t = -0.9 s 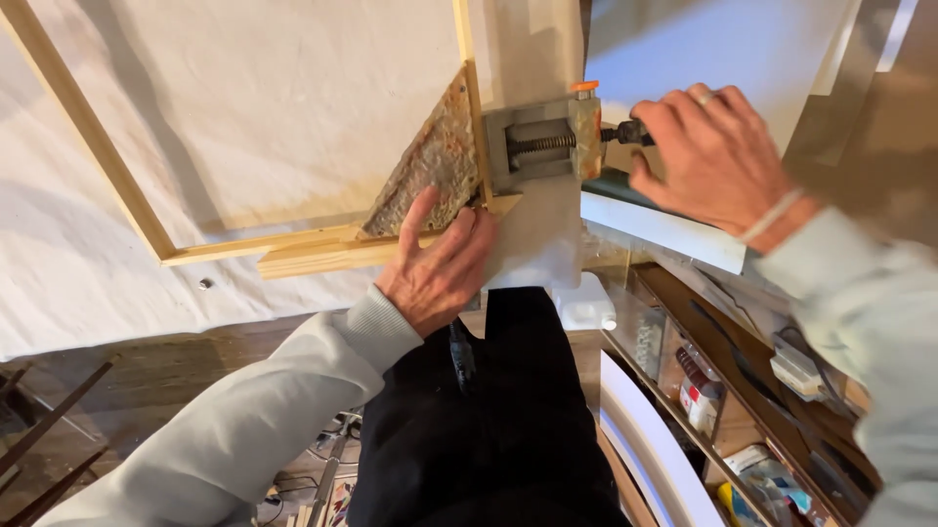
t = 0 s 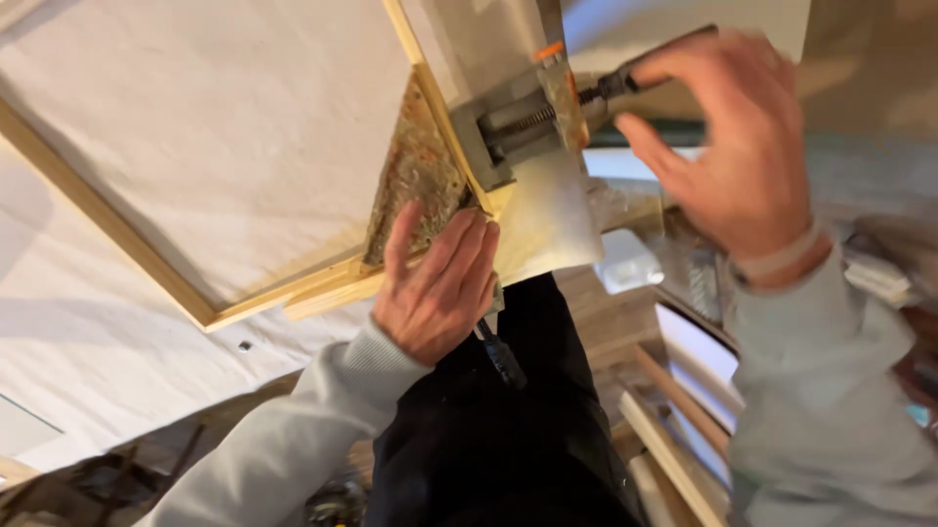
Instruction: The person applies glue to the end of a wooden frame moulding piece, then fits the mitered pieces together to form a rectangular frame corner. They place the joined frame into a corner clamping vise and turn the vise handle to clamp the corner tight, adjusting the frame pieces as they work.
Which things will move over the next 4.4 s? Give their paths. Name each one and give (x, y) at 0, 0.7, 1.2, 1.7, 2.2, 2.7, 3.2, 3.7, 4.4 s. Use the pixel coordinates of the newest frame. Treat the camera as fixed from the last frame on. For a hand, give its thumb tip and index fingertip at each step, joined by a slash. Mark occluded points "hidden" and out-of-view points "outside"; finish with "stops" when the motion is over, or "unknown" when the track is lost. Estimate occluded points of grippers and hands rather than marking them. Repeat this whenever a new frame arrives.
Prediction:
short mitered wooden moulding piece: (378, 284) (428, 250) (419, 242) (424, 244) (420, 245) (428, 237) stops
black vise screw handle: (649, 69) (674, 59) (674, 59) (674, 59) (674, 59) hidden hidden hidden hidden
left hand: (484, 273)/(484, 229) (340, 267)/(355, 243) (331, 260)/(351, 239) (325, 260)/(349, 238) (319, 262)/(344, 241) (304, 263)/(327, 243) (299, 261)/(322, 241) (298, 262)/(322, 239) (309, 262)/(334, 239)
right hand: (626, 143)/(642, 110) (472, 255)/(503, 233) (470, 243)/(504, 202) (468, 241)/(503, 196) (465, 245)/(499, 199) (465, 242)/(525, 197) (464, 245)/(519, 189) stops

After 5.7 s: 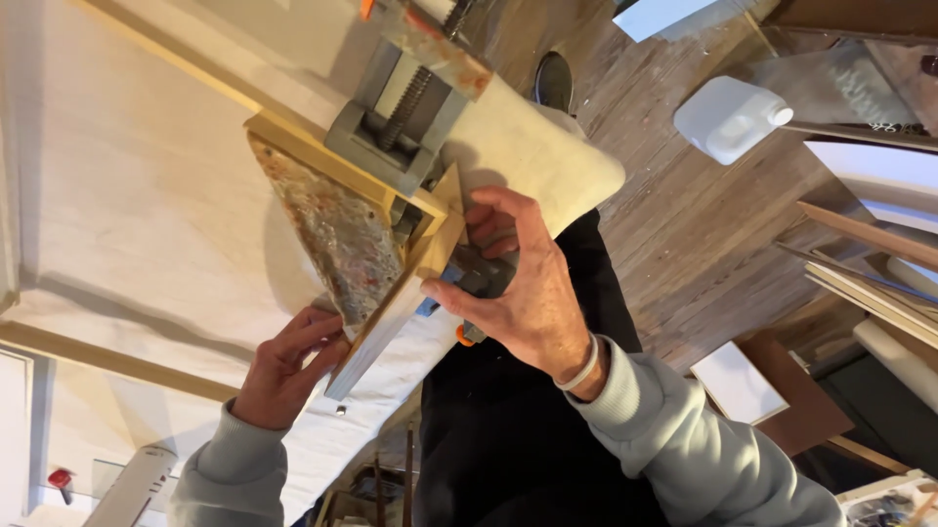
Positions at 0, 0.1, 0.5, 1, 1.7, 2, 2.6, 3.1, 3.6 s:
right hand: (432, 288)/(480, 192) (429, 290)/(477, 194) (426, 291)/(474, 200) (425, 287)/(482, 204) (506, 351)/(529, 288) (541, 363)/(553, 326) (557, 351)/(546, 326) (561, 344)/(538, 332) (507, 346)/(530, 331)

